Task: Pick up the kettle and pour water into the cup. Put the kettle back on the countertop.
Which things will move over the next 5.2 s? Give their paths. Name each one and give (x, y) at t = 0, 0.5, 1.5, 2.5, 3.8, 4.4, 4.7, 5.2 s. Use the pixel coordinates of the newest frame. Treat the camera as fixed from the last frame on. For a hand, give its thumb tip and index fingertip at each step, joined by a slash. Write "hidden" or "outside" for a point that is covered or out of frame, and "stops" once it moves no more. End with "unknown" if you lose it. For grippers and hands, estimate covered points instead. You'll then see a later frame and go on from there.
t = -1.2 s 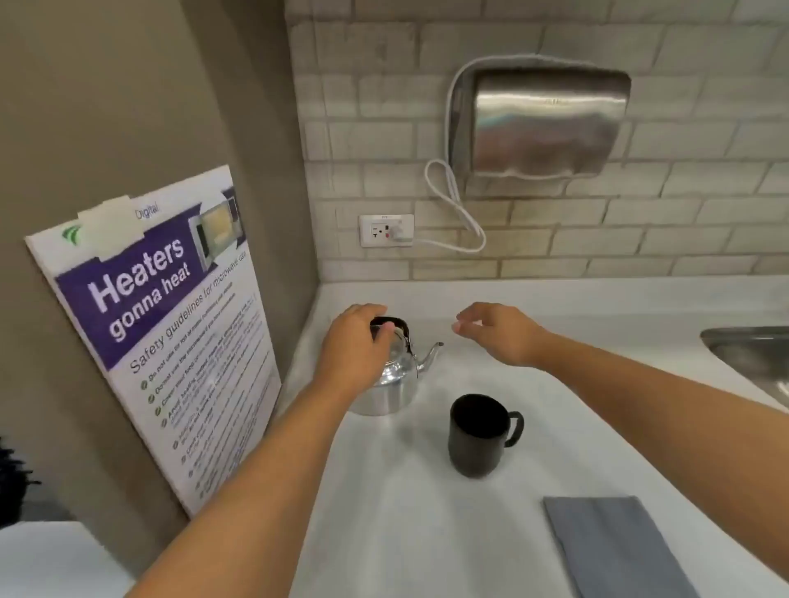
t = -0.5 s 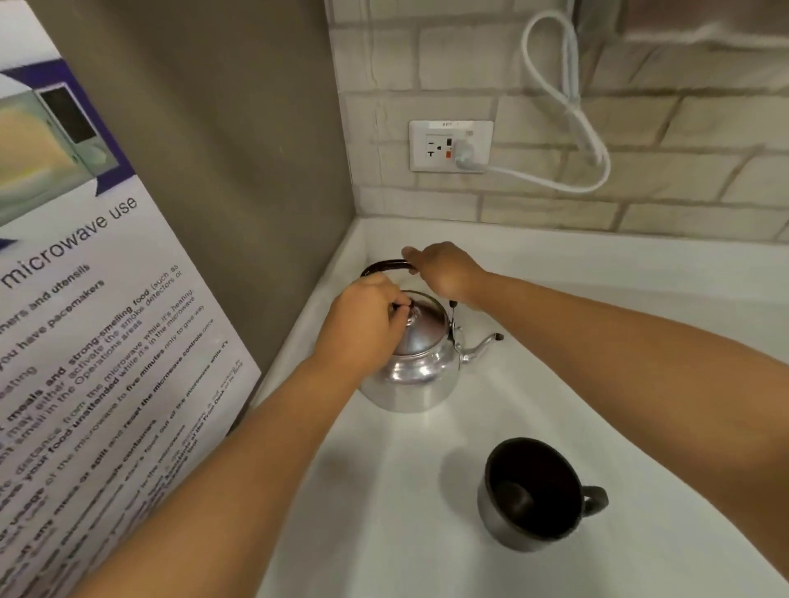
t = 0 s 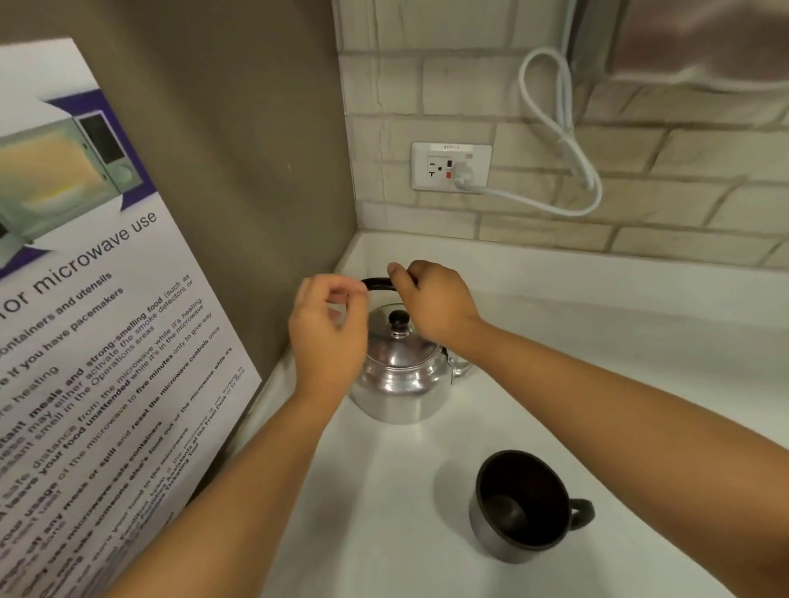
silver kettle with black handle: (401, 367) (370, 357) (334, 589) (336, 560) (374, 551) (379, 414) (390, 379) (392, 369)
left hand: (357, 288)/(363, 285) (317, 207)/(326, 258) (345, 355)/(314, 423) (431, 324)/(382, 385) (364, 321)/(320, 379) (341, 276)/(332, 311) (361, 273)/(359, 298) (359, 269)/(367, 291)
right hand: (392, 261)/(411, 299) (394, 208)/(395, 238) (595, 501)/(580, 548) (601, 502)/(581, 540) (596, 501)/(592, 556) (437, 306)/(446, 303) (427, 296)/(432, 300) (429, 287)/(429, 302)

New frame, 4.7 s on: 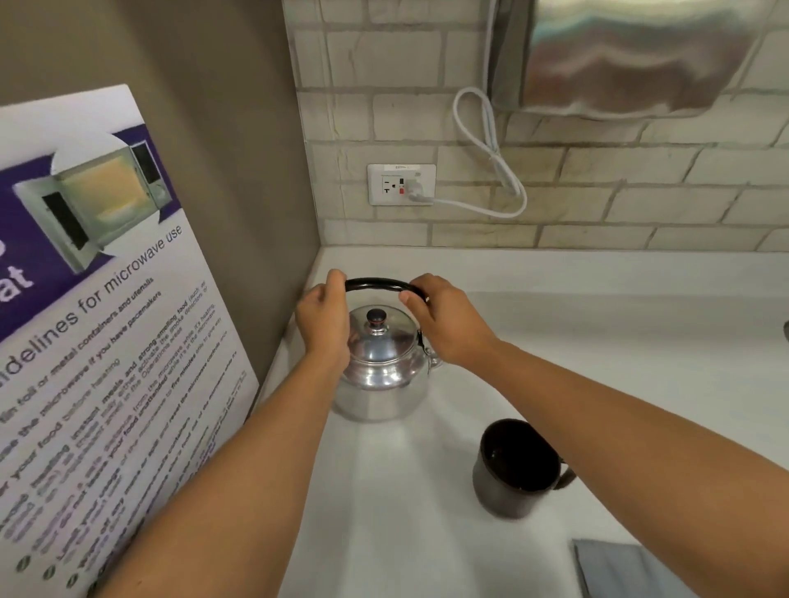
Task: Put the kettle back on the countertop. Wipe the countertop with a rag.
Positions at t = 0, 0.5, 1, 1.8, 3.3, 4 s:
gray folded rag: (623, 573) (623, 573) (623, 573) (623, 573) (415, 458) (621, 584)
left hand: (342, 277)/(343, 299) (339, 274)/(348, 293) (329, 303)/(342, 309) (400, 453)/(381, 417) (330, 552)/(338, 503) (335, 556)/(339, 507)
right hand: (404, 289)/(406, 294) (401, 284)/(402, 299) (398, 292)/(401, 299) (603, 435)/(589, 409) (372, 499)/(381, 446) outside/(578, 571)

